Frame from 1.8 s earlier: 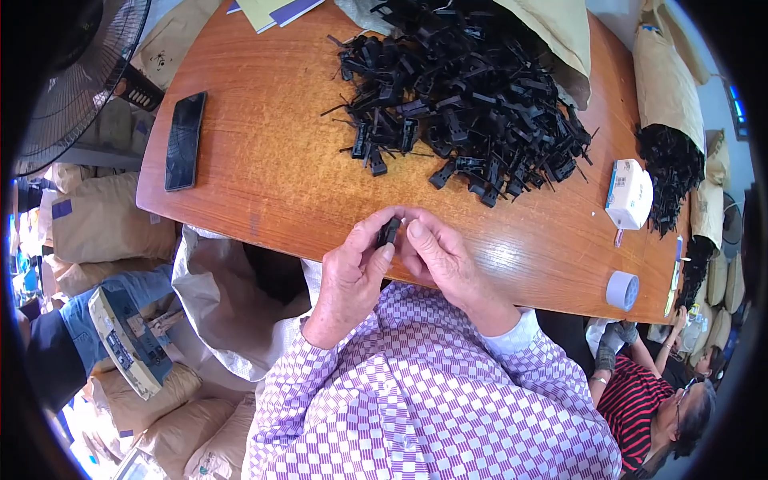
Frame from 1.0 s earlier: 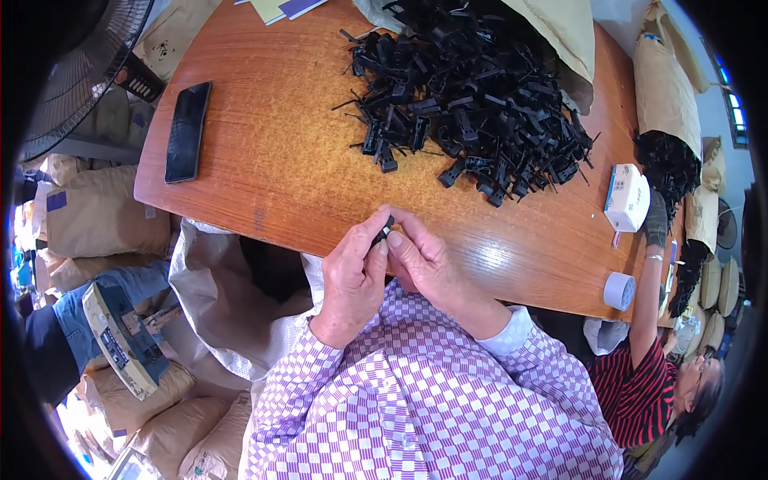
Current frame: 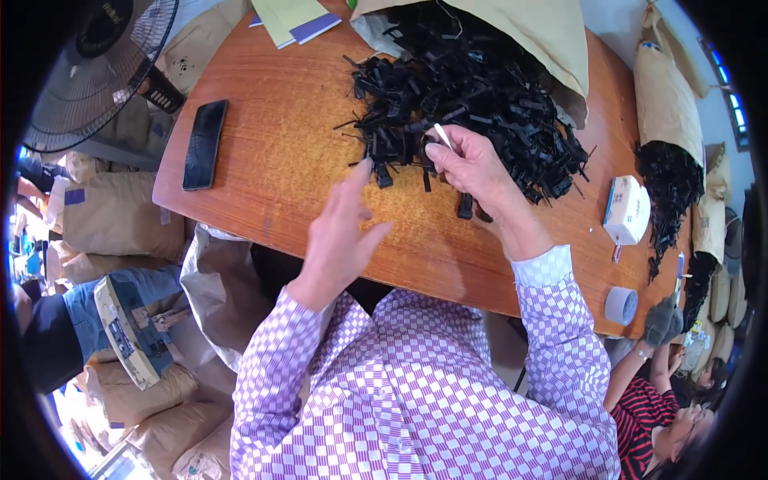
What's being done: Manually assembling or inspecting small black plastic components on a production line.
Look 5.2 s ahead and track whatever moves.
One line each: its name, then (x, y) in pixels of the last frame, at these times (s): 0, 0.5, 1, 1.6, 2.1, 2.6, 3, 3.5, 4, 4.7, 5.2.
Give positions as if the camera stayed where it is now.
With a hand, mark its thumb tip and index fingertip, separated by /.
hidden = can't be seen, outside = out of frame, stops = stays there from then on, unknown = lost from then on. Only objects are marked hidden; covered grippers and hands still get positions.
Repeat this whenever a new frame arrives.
small metal trimming blade: (442, 134) (423, 165) (400, 197) (412, 200) (427, 189) (400, 210) (386, 225) (400, 229) (411, 207) (428, 176) (420, 221)
black plastic component: (428, 154) (403, 179) (390, 191) (407, 198) (394, 211) (381, 222) (374, 222) (394, 226) (275, 278) hidden hidden
black plastic component: hidden hidden hidden (466, 202) (466, 202) (466, 202) (466, 202) (466, 202) (468, 201) (413, 203) (404, 223)
left hand: (380, 223)/(364, 163) (413, 196)/(410, 166) (395, 204)/(394, 179) (407, 205)/(414, 183) (383, 208)/(392, 184) (392, 239)/(388, 202) (387, 236)/(379, 213) (398, 240)/(393, 221) (275, 284)/(274, 271) (420, 234)/(416, 175) (408, 242)/(405, 211)
right hand: (427, 148)/(423, 143) (412, 173)/(406, 173) (404, 196)/(393, 181) (419, 198)/(405, 189) (420, 202)/(410, 195) (391, 225)/(392, 227) (392, 231)/(390, 233) (402, 238)/(400, 236) (475, 228)/(463, 210) (418, 189)/(412, 193) (423, 226)/(409, 218)

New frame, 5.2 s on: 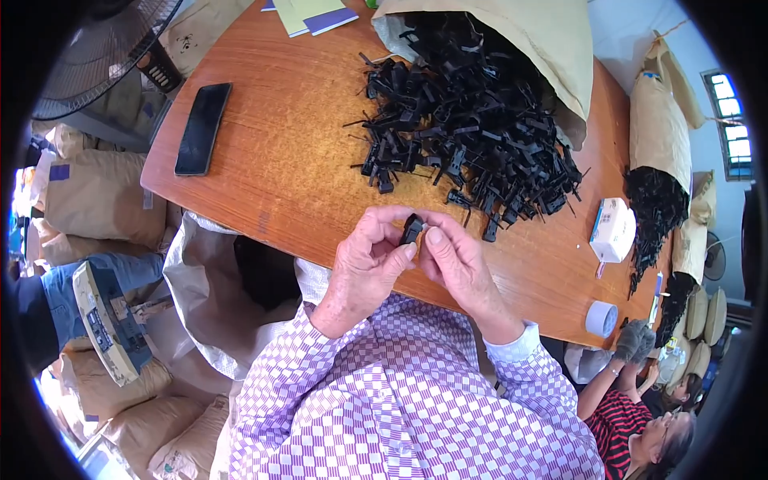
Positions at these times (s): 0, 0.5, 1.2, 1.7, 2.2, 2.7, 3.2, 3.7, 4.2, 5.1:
small metal trimming blade: (425, 228) (424, 236) (444, 222) (424, 228) (408, 241) (429, 212) (449, 185) (421, 218) (406, 224) (431, 217)
black plastic component: (412, 229) (426, 233) (393, 226) (407, 239) (405, 238) (273, 281) hidden hidden hidden hidden
black plastic component: (458, 199) (458, 199) (458, 199) (458, 199) (458, 199) (455, 197) (434, 209) (405, 221) (399, 226) (402, 241)
left hand: (411, 248)/(410, 217) (421, 248)/(429, 217) (384, 225)/(386, 201) (406, 254)/(411, 220) (404, 251)/(405, 231) (269, 290)/(268, 271) (440, 239)/(433, 179) (414, 237)/(407, 207) (404, 238)/(397, 210) (396, 237)/(407, 215)
right hand: (429, 234)/(413, 225) (429, 241)/(421, 218) (423, 236)/(416, 229) (410, 242)/(408, 245) (413, 248)/(410, 247) (452, 206)/(468, 187) (435, 198)/(430, 196) (428, 219)/(417, 218) (409, 233)/(409, 230) (422, 240)/(413, 218)

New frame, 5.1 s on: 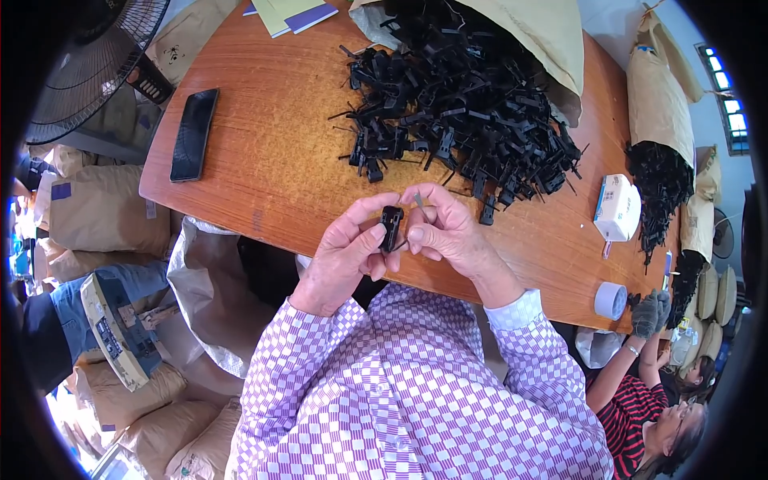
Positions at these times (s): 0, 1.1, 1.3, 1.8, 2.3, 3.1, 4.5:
small metal trimming blade: (420, 202) (401, 216) (402, 217) hidden hidden hidden (388, 247)
black plastic component: (391, 228) (395, 211) (398, 213) (323, 247) hidden hidden hidden
black plastic component: (487, 211) (487, 211) (487, 211) (487, 211) (495, 205) (427, 290) (387, 244)
left hand: (384, 224)/(397, 201) (394, 223)/(399, 195) (396, 226)/(401, 198) (325, 259)/(325, 235) (276, 279)/(273, 259) (405, 264)/(438, 259) (380, 253)/(388, 229)
right hand: (412, 226)/(403, 204) (409, 217)/(392, 202) (408, 220)/(393, 202) (413, 256)/(422, 229) (487, 205)/(502, 202) (440, 286)/(443, 267) (392, 252)/(383, 228)

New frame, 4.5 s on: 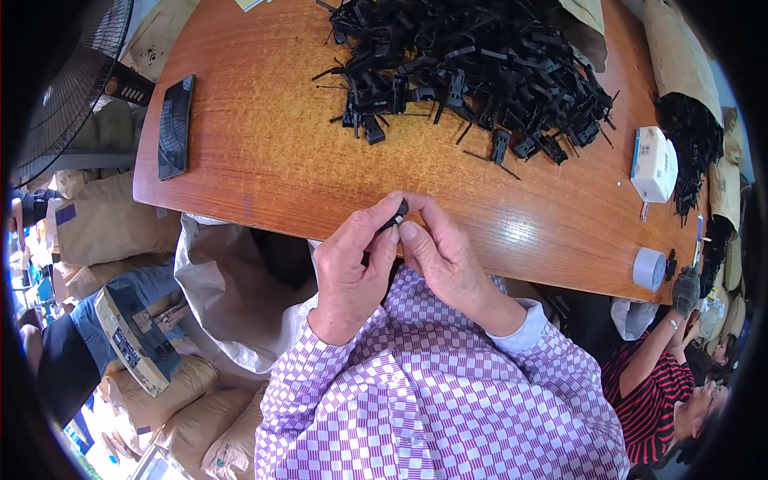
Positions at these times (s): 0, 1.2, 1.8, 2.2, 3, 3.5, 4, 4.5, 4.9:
small metal trimming blade: (398, 220) (417, 198) (390, 219) hidden hidden (402, 210) (419, 203) (438, 196) (416, 212)
black plastic component: (394, 217) (399, 228) (383, 219) (297, 260) hidden hidden hidden hidden hidden
black plastic component: (499, 146) (499, 146) (499, 146) (499, 146) (425, 206) (400, 205) (385, 197) (398, 225) (395, 233)
left hand: (389, 228)/(395, 198) (403, 241)/(400, 193) (389, 229)/(381, 205) (298, 263)/(293, 246) (417, 214)/(422, 186) (401, 220)/(397, 185) (389, 211)/(379, 179) (393, 229)/(395, 190) (399, 248)/(398, 203)
right hand: (403, 225)/(390, 197) (403, 223)/(407, 227) (395, 226)/(394, 229) (491, 190)/(500, 175) (438, 244)/(445, 229) (412, 214)/(399, 187) (405, 207)/(393, 178) (422, 223)/(414, 215) (404, 238)/(408, 238)

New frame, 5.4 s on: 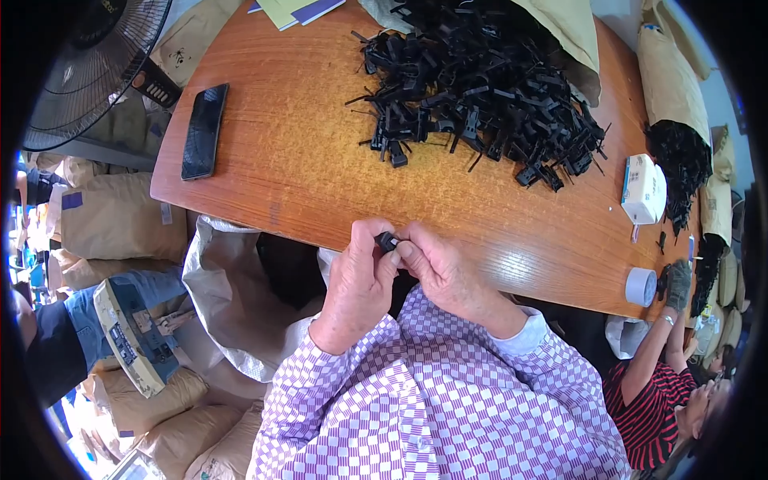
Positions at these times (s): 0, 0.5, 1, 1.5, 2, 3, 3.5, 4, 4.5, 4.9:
small metal trimming blade: (394, 242) (432, 171) (467, 107) (492, 143) (439, 251) (409, 257) (422, 240) (463, 223) (453, 232) (405, 246)
black plastic component: (385, 241) (289, 260) hidden hidden hidden hidden hidden hidden hidden hidden
black plastic component: (397, 154) (399, 156) (445, 123) (469, 162) (433, 277) (403, 251) (412, 241) (448, 249) (439, 252) (401, 243)
black plastic component: hidden hidden (411, 127) (383, 174) stops
left hand: (392, 253)/(388, 231) (295, 261)/(291, 251) (305, 271)/(299, 254) (369, 283)/(368, 250) (421, 304)/(441, 237) (407, 263)/(400, 247) (417, 247)/(412, 230) (437, 250)/(448, 219) (434, 265)/(440, 228) (401, 259)/(403, 224)
right hand: (399, 248)/(397, 250) (396, 174)/(418, 160) (460, 109)/(460, 136) (489, 155)/(470, 157) (445, 272)/(441, 257) (419, 262)/(415, 260) (422, 250)/(417, 237) (456, 235)/(445, 229) (441, 251)/(430, 234) (414, 249)/(396, 226)

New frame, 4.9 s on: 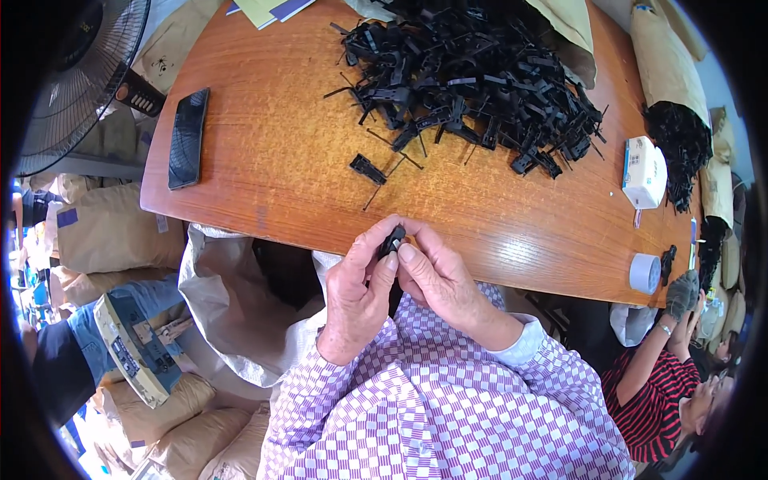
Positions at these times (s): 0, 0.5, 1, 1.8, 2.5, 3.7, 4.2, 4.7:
small metal trimming blade: (396, 244) (395, 218) (394, 192) (419, 239) (397, 240) (446, 220) (416, 234) (396, 234)
black plastic component: (391, 242) (350, 262) hidden hidden hidden hidden hidden hidden
black plastic component: (367, 169) (367, 169) (367, 185) (401, 236) (389, 246) (430, 242) (410, 229) (394, 232)
left hand: (393, 257)/(394, 221) (352, 269)/(356, 244) (370, 251)/(325, 193) (422, 248)/(405, 216) (396, 246)/(392, 228) (431, 255)/(436, 219) (406, 246)/(407, 214) (390, 244)/(392, 213)
right hand: (406, 247)/(386, 223) (363, 262)/(351, 230) (395, 201)/(396, 187) (427, 246)/(424, 234) (401, 250)/(404, 246) (437, 238)/(430, 230) (426, 239)/(403, 224) (401, 238)/(384, 222)

